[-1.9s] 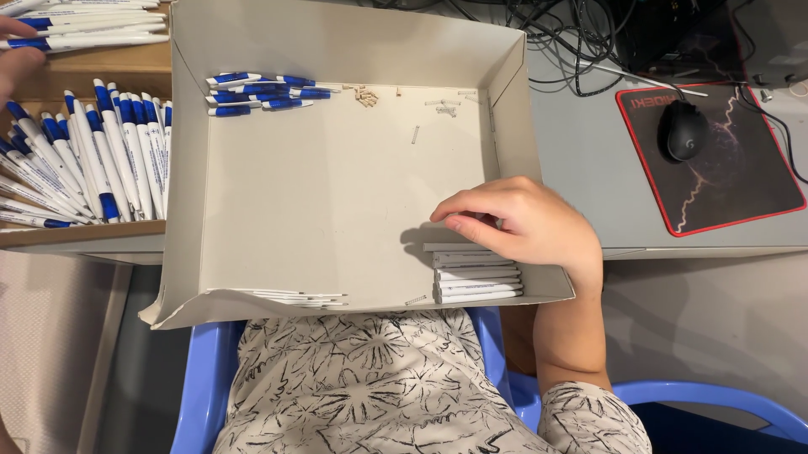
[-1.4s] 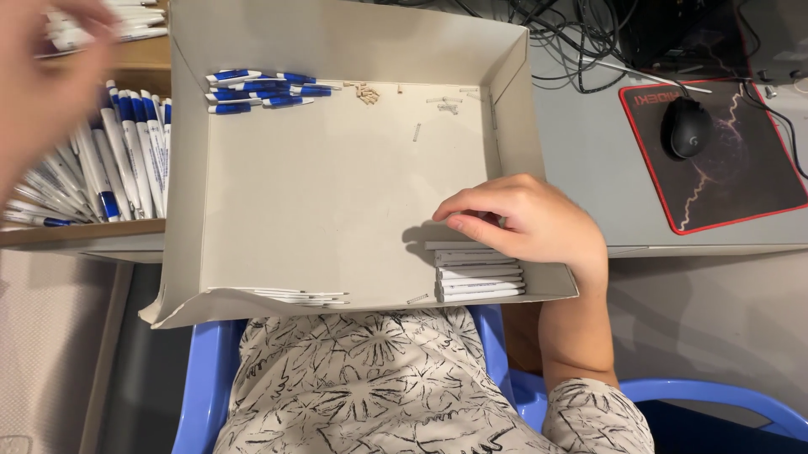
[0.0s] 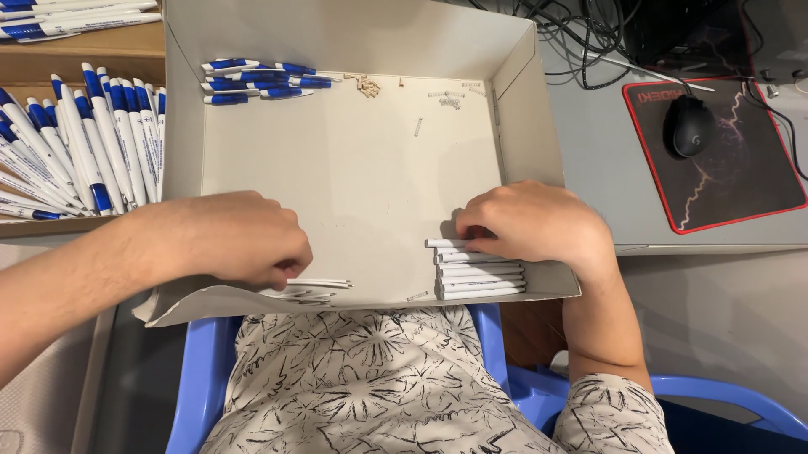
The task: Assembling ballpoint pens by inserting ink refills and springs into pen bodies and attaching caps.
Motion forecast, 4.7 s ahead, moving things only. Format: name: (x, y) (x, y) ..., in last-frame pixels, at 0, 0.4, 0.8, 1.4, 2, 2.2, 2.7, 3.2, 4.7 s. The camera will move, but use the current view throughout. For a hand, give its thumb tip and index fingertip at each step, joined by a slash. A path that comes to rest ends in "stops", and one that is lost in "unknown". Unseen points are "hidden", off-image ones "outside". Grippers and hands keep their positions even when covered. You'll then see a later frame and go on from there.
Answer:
thin white ink refill: (303, 280) (305, 252) (306, 250) (305, 244) (323, 187) (336, 188) (339, 189) (338, 192) (355, 199)
thin white ink refill: (306, 284) (301, 257) stops
small metal spring: (418, 126) (418, 126) (418, 126) (417, 131) (407, 140) (404, 166) (402, 179) (399, 181) hidden
left hand: (276, 286)/(271, 279) (280, 257)/(267, 256) (280, 252)/(271, 249) (283, 239)/(265, 247) (294, 191)/(284, 202) (299, 193)/(291, 202) (300, 195)/(292, 202) (302, 199)/(294, 205) (333, 210)/(326, 208)
right hand: (475, 248)/(469, 245) (456, 239)/(455, 230) (451, 146)/(445, 144) (432, 123)/(435, 127) (439, 150)/(431, 149) (419, 173)/(422, 170) (421, 187)/(422, 184) (418, 186)/(416, 182) (401, 191)/(395, 191)

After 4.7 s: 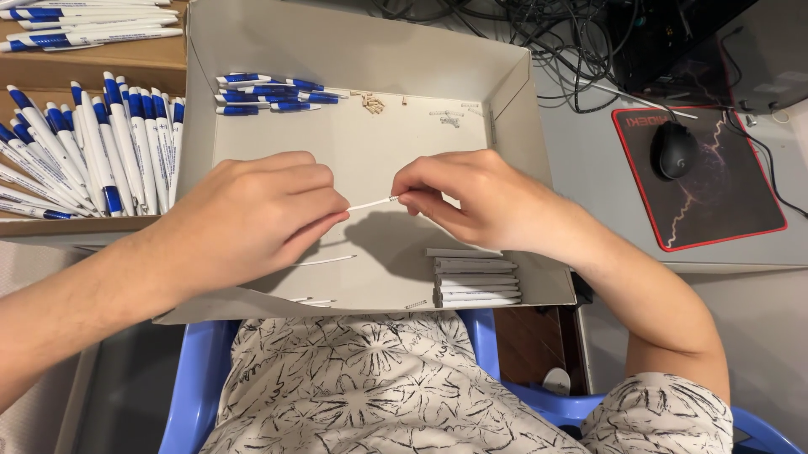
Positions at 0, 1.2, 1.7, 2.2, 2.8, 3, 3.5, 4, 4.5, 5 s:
thin white ink refill: (364, 206) (341, 197) (340, 199) (350, 204) (360, 209) (386, 204) hidden hidden hidden hidden
small metal spring: hidden (376, 191) (374, 193) (384, 200) (390, 210) hidden hidden hidden hidden hidden
white pen barrel: (465, 252) (449, 253) (445, 245) (441, 217) (438, 216) (437, 216) (463, 192) (458, 193) (456, 194) (453, 197)
left hand: (343, 215)/(336, 214) (315, 205)/(307, 202) (315, 208)/(307, 204) (321, 213)/(317, 208) (333, 218)/(329, 210) (364, 207)/(361, 197) (414, 169)/(462, 101) (376, 86)/(385, 100) (381, 96)/(388, 114) (381, 98)/(388, 115)
right hand: (407, 200)/(401, 199) (468, 235)/(471, 242) (460, 244)/(466, 241) (440, 226)/(442, 215) (434, 222)/(439, 215) (438, 219)/(419, 207) (464, 203)/(459, 190) (457, 205)/(455, 191) (454, 205)/(452, 195) (452, 208)/(451, 198)

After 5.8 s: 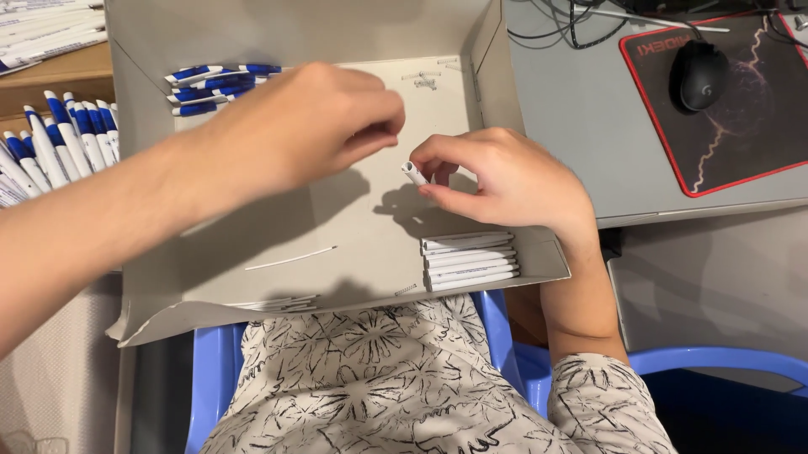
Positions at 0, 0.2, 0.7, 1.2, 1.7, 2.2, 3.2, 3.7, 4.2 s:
small beige click piece: hidden (389, 159) (401, 175) (401, 174) (399, 174) stops
blue pen cap with white clip: (245, 97) (245, 97) (245, 97) (245, 97) (245, 97) (245, 97) (250, 95) (253, 92) (261, 119)
left hand: (387, 140)/(376, 143) (378, 168)/(385, 163) (386, 179)/(402, 172) (383, 181)/(394, 176) (393, 183)/(399, 180) (315, 184)/(294, 191) (215, 98)/(202, 102) (240, 99)/(232, 97) (252, 117)/(254, 120)

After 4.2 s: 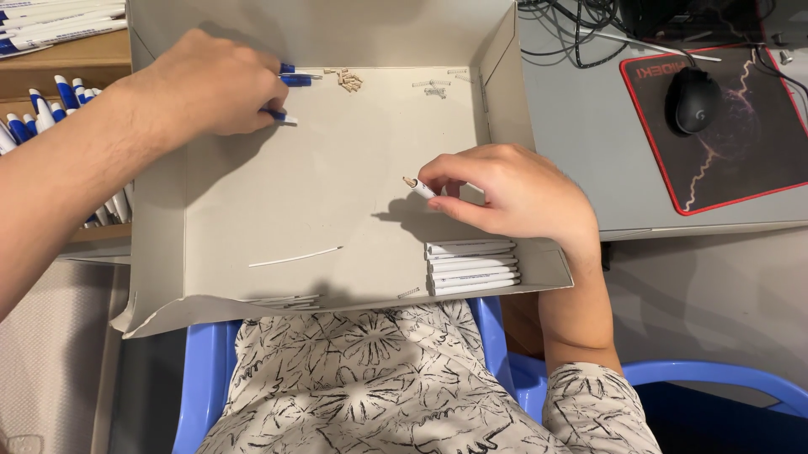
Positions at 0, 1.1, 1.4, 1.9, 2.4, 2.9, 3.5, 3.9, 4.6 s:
white pen barrel: (425, 190) (426, 194) (428, 194) (436, 188) (428, 194) (409, 180) (398, 221) (399, 223) (404, 205)
blue pen cap with white clip: (274, 116) (387, 183) (385, 185) (371, 189) (368, 201) (331, 184) (322, 240) (318, 246) (324, 221)
left hand: (264, 114)/(265, 116) (376, 181)/(372, 170) (378, 186)/(379, 171) (385, 207)/(396, 197) (391, 231)/(387, 199) (341, 195)/(331, 204) (314, 261)/(351, 214) (321, 256)/(301, 293) (326, 236)/(324, 261)
right hand: (434, 200)/(429, 190) (435, 200)/(428, 193) (435, 199)/(427, 191) (435, 193)/(413, 182) (424, 203)/(405, 166) (458, 185)/(439, 181) (447, 218)/(428, 209) (454, 211)/(451, 213) (462, 197)/(463, 218)

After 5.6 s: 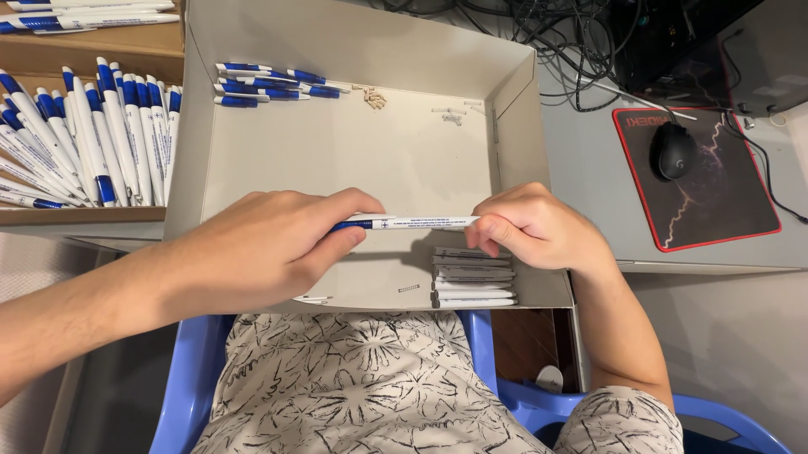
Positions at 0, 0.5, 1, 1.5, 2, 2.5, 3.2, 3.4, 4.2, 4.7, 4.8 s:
left hand: (360, 234)/(381, 222) (367, 221)/(363, 241) (367, 218)/(356, 244) (375, 240)/(358, 247) (368, 224)/(356, 248) (375, 240)/(360, 248) (378, 249)/(359, 247) (377, 245)/(360, 248) (380, 235)/(351, 248) (372, 231)/(351, 254) (369, 227)/(346, 253)
right hand: (482, 221)/(495, 249) (462, 232)/(454, 215) (465, 226)/(456, 218) (469, 229)/(461, 235) (461, 238)/(456, 231) (465, 238)/(458, 240) (460, 244)/(454, 245) (464, 239)/(478, 249) (456, 242)/(457, 242) (456, 251)/(450, 241) (455, 249)/(454, 239)

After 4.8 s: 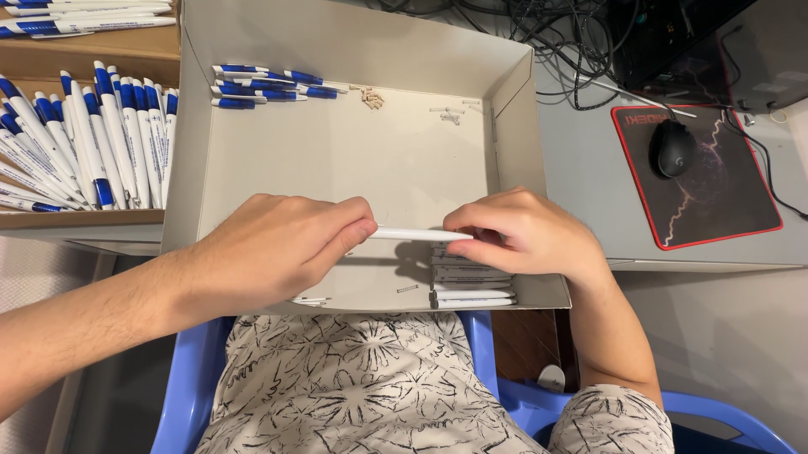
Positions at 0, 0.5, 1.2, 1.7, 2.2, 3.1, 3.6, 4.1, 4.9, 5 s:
thin white ink refill: hidden hidden hidden hidden (324, 253) (324, 253) (324, 253) (324, 253) (311, 248) (303, 247)
white pen barrel: (418, 235) (417, 232) (417, 235) (415, 237) (416, 214) hidden hidden hidden hidden hidden
left hand: (366, 226)/(344, 253) (371, 238)/(349, 248) (373, 236)/(348, 254) (365, 226)/(342, 256) (361, 226)/(390, 205) (219, 26)/outside unknown
right hand: (452, 248)/(452, 238) (458, 240)/(452, 242) (461, 233)/(465, 247) (457, 231)/(454, 233) (459, 218)/(459, 216) (459, 242)/(450, 224) (475, 252)/(465, 245) (468, 252)/(468, 246) (477, 122)/(470, 129) (472, 114)/(467, 121)

